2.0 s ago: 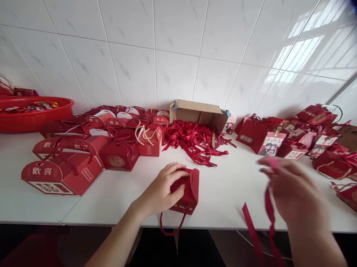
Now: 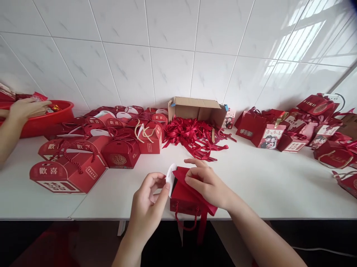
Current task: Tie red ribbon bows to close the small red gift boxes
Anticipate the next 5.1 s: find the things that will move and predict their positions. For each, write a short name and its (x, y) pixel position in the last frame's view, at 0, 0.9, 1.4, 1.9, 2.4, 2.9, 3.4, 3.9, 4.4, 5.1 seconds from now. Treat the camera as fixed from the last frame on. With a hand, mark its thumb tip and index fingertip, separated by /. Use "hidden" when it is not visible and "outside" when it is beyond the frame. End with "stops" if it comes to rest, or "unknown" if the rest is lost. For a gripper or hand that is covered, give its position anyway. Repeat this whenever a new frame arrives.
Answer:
red satin ribbon: (203, 219) (204, 220) (170, 176) (176, 175) (191, 172) (201, 177) (204, 175) (205, 175) (206, 176) (204, 144)
left hand: (169, 183)/(166, 181) (164, 179)/(159, 174) (133, 182)/(126, 189) unknown
right hand: (187, 179)/(190, 189) (181, 179)/(183, 190) (223, 175)/(217, 179) (217, 202)/(207, 193) (235, 168)/(233, 170) (227, 150)/(225, 155) (228, 131)/(221, 133) (226, 123)/(222, 131) (227, 120)/(222, 127) (209, 148)/(199, 143)

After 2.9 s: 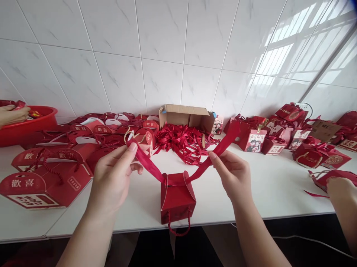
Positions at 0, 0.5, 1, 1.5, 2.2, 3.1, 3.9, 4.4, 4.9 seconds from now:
red satin ribbon: (187, 180) (188, 178) (189, 177) (190, 178) (188, 148) (186, 184) (189, 184) (191, 184) (189, 187)
left hand: (138, 145)/(145, 145) (149, 139)/(154, 136) (167, 128)/(173, 134) (169, 131)/(168, 130) (190, 147)/(193, 151) (127, 194)/(129, 187) (183, 190)/(176, 190) (181, 183)/(169, 193) (174, 184)/(160, 190)
right hand: (211, 154)/(209, 158) (209, 136)/(204, 138) (207, 129)/(204, 137) (207, 127)/(203, 133) (192, 152)/(182, 148) (240, 180)/(236, 181) (198, 177)/(208, 190) (205, 184)/(210, 193) (205, 184)/(210, 192)

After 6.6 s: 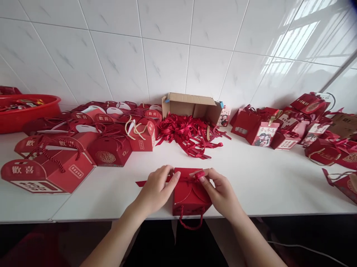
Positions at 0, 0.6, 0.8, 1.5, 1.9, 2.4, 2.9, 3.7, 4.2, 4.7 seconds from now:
small red gift box with cord handle: (190, 192) (188, 200) (187, 199) (185, 199) (184, 201) (186, 197) (182, 197) (178, 198) (175, 197) (173, 196)
red satin ribbon: (191, 177) (185, 179) (193, 170) (188, 173) (186, 178) (188, 175) (189, 179) (186, 178) (180, 180) (178, 183)
left hand: (178, 173)/(175, 176) (184, 174)/(181, 190) (201, 158)/(208, 161) (185, 181)/(182, 183) (176, 183)/(180, 189) (182, 172)/(180, 161) (183, 179)/(184, 180) (181, 177)/(182, 181) (176, 174)/(179, 184) (170, 172)/(170, 178)
right hand: (199, 176)/(193, 182) (190, 177)/(187, 183) (189, 179)/(183, 185) (190, 177)/(191, 177) (188, 183)/(183, 181) (185, 178)/(185, 187) (188, 177)/(183, 184) (195, 185)/(190, 186) (187, 175)/(183, 171) (189, 183)/(172, 191)

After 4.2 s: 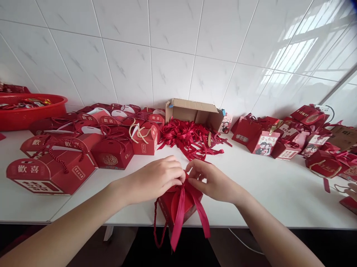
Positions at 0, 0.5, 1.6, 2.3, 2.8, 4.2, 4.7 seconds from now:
small red gift box with cord handle: (178, 202) (175, 202) (172, 204) (165, 215) (165, 213) (175, 202) (177, 201)
red satin ribbon: (184, 185) (180, 189) (177, 191) (173, 202) (176, 200) (178, 189) (181, 187)
left hand: (180, 179)/(182, 189) (173, 176)/(173, 182) (177, 184)/(174, 189) (177, 196)/(174, 194) (182, 196)/(177, 196) (186, 188)/(174, 187) (183, 186)/(171, 187)
right hand: (190, 180)/(186, 176) (192, 188)/(174, 196) (188, 192)/(172, 199) (188, 193)/(172, 202) (186, 201)/(172, 205) (197, 182)/(201, 187) (195, 185)/(196, 175)

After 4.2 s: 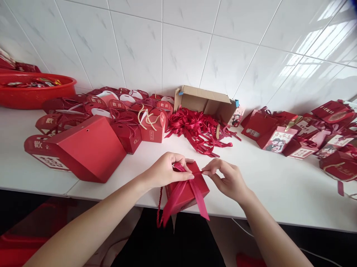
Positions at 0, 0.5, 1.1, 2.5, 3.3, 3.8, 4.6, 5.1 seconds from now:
small red gift box with cord handle: (185, 188) (189, 187) (191, 188) (191, 188) (331, 160) stops
red satin ribbon: (189, 177) (193, 174) (194, 175) (192, 180) (339, 152) stops
plain red tapered gift box: (90, 150) (90, 150) (90, 150) (90, 150) (90, 150) (123, 163) (178, 186) (183, 189)
left hand: (195, 176)/(183, 174) (192, 174)/(180, 174) (193, 175)/(184, 178) (155, 162)/(166, 159) (168, 172)/(166, 174) unknown
right hand: (207, 171)/(211, 177) (204, 174)/(205, 165) (207, 175)/(207, 181) (198, 226)/(201, 163) (242, 185)/(251, 181) (242, 187)/(249, 184) (227, 189)/(237, 168) (210, 185)/(219, 161)

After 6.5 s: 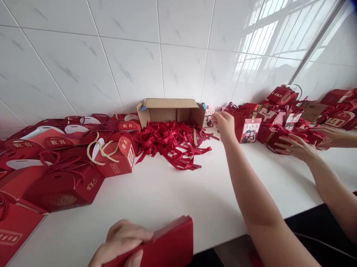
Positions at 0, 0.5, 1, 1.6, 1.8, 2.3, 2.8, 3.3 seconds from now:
plain red tapered gift box: hidden hidden (153, 207) (155, 155) stops
dark red handle strap with gold studs: hidden (211, 136) (209, 123) (206, 120) (185, 131) (169, 150) (180, 167) (178, 174)
right hand: (214, 113)/(209, 118) (199, 140)/(201, 138) (212, 114)/(211, 113) (207, 105)/(204, 104) (184, 125)/(184, 121) (176, 144)/(172, 138) (180, 153)/(177, 154) (183, 156)/(180, 162)

